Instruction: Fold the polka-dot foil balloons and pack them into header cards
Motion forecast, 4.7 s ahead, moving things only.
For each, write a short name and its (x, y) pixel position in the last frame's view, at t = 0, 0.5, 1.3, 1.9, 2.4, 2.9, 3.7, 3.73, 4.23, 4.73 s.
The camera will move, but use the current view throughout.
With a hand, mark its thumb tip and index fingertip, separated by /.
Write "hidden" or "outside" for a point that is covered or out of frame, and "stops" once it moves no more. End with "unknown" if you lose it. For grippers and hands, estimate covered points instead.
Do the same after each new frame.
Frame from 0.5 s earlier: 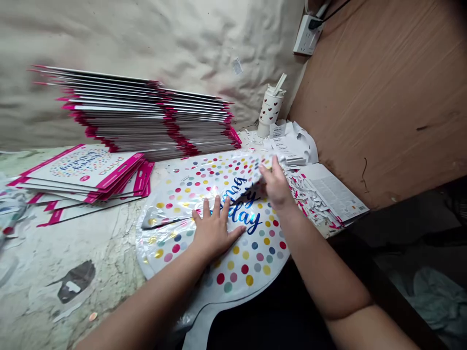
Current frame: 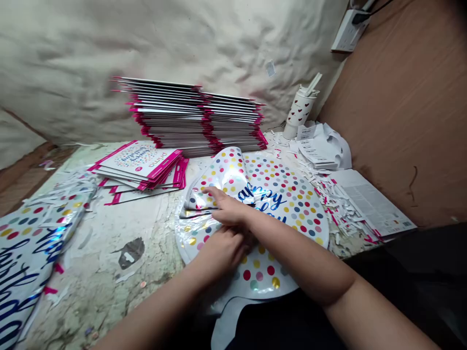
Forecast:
polka-dot happy birthday foil balloon: (221, 182) (219, 181) (244, 248) (249, 243) (245, 236) (247, 226) (257, 230) (258, 229) (284, 269) (285, 246)
left hand: (244, 245)/(247, 238) (188, 214)/(187, 217) (188, 196)/(185, 176) (275, 226)/(283, 211) (275, 220)/(275, 201) (226, 251)/(230, 222) (245, 248)/(250, 232) (245, 247)/(252, 229) (263, 259)/(280, 253) (261, 255)/(267, 255)
right hand: (216, 215)/(200, 194) (207, 212)/(200, 203) (275, 261)/(262, 264) (286, 262)/(275, 261) (289, 234)/(293, 245) (277, 203)/(280, 214) (285, 262)/(272, 254) (289, 259)/(281, 248) (300, 265)/(285, 262) (296, 254)/(292, 254)

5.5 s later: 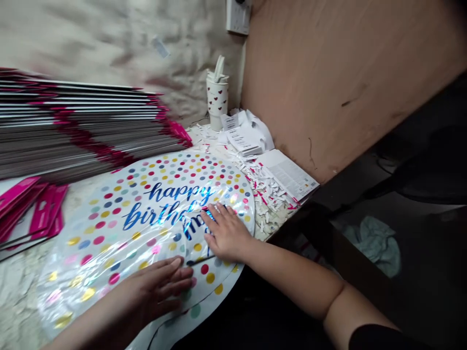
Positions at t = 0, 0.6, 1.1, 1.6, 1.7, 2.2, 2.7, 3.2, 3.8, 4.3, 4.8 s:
polka-dot happy birthday foil balloon: (201, 233) (199, 237) (181, 248) (155, 266) (182, 267) (221, 190) (220, 211) (220, 223) (216, 230) (168, 227) hidden
pink and white header card sleeve: (287, 175) (290, 173) (289, 172) (192, 261) (187, 261) (192, 266) (177, 301) (171, 307) (167, 307) (166, 259) (137, 235)
left hand: (177, 255)/(188, 262) (169, 244)/(173, 245) unknown
right hand: (207, 236)/(204, 212) (316, 201)/(303, 185) (322, 185)/(309, 179) (189, 299)/(191, 216) (195, 284)/(184, 205) (225, 192)/(225, 187) (226, 212)/(226, 205) (224, 226)/(220, 219) (210, 219)/(214, 213) (192, 247)/(190, 207) (176, 255)/(176, 218)

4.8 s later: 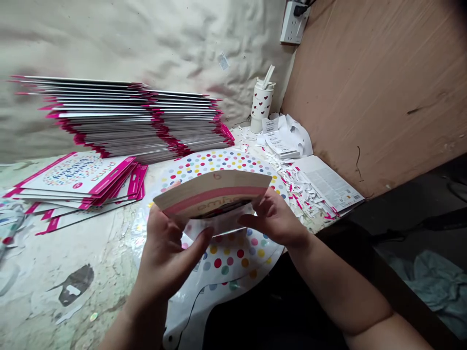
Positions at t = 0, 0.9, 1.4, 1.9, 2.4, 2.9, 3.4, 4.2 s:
pink and white header card sleeve: (213, 202) (240, 246) (237, 245) (217, 234) (215, 233) (214, 223) (213, 224) (225, 219)
left hand: (214, 227)/(199, 198) (222, 244)/(222, 266) (223, 245)/(222, 266) unknown
right hand: (237, 225)/(236, 197) (226, 228)/(225, 232) (236, 226)/(236, 228) (237, 246)/(217, 237) (243, 268)/(240, 267) (237, 253)/(220, 243) (215, 272)/(207, 262) (215, 256)/(219, 254)

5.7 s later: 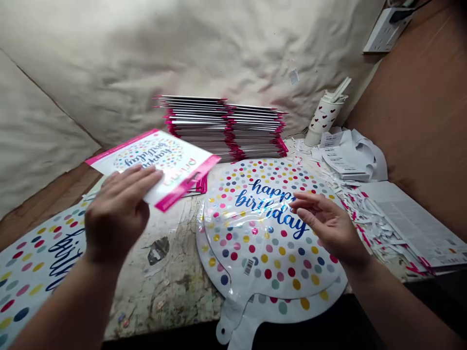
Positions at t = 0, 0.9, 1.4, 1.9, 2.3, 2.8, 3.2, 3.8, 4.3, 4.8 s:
polka-dot happy birthday foil balloon: (270, 216) (271, 218) (276, 222) (279, 218) (278, 220) (284, 222) (282, 217) (266, 222) (269, 198) (267, 196)
right hand: (298, 216)/(294, 196) (289, 256)/(280, 246) (274, 272)/(269, 268) (286, 253)/(290, 261) (281, 289)/(268, 262) (289, 269)/(299, 264) (289, 256)/(295, 256) (343, 235)/(327, 222) (318, 193)/(327, 200) (262, 233)/(260, 205)

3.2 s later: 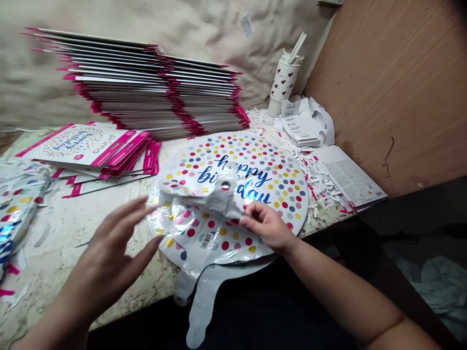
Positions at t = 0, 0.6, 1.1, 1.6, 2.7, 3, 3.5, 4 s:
polka-dot happy birthday foil balloon: (232, 187) (222, 196) (225, 173) (221, 170) (190, 173) (190, 171) (235, 99) (222, 202)
left hand: (163, 243)/(165, 216) (185, 243)/(203, 229) (181, 185)/(175, 172) (211, 210)/(207, 190) (225, 220)/(222, 214) (146, 213)/(153, 211) (189, 228)/(182, 200) (209, 224)/(216, 223)
right hand: (241, 222)/(248, 221) (294, 196)/(282, 187) (274, 162)/(283, 168) (219, 207)/(217, 181) (184, 216)/(164, 202) (181, 213)/(172, 196) (266, 104)/(256, 97) (224, 236)/(215, 222)

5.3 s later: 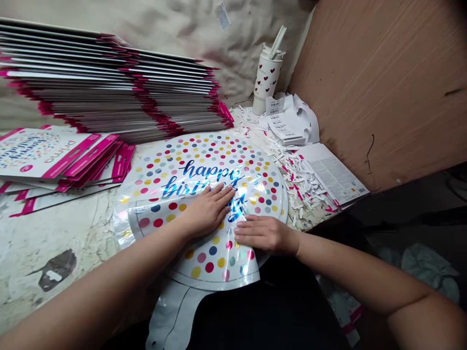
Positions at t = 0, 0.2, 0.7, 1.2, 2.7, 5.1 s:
polka-dot happy birthday foil balloon: (208, 233) (202, 230) (194, 231) (187, 226) (235, 209) (254, 183)
pink and white header card sleeve: (333, 174) (333, 174) (333, 174) (333, 174) (333, 174) (206, 256)
left hand: (230, 208)/(236, 193) (230, 210)/(236, 193) (143, 251)/(138, 217) (209, 276)/(209, 241) (221, 214)/(213, 229) (210, 224)/(217, 223)
right hand: (249, 242)/(237, 242) (252, 239)/(241, 241) (228, 197)/(238, 207) (210, 226)/(213, 198) (250, 196)/(251, 200) (260, 187)/(260, 183)

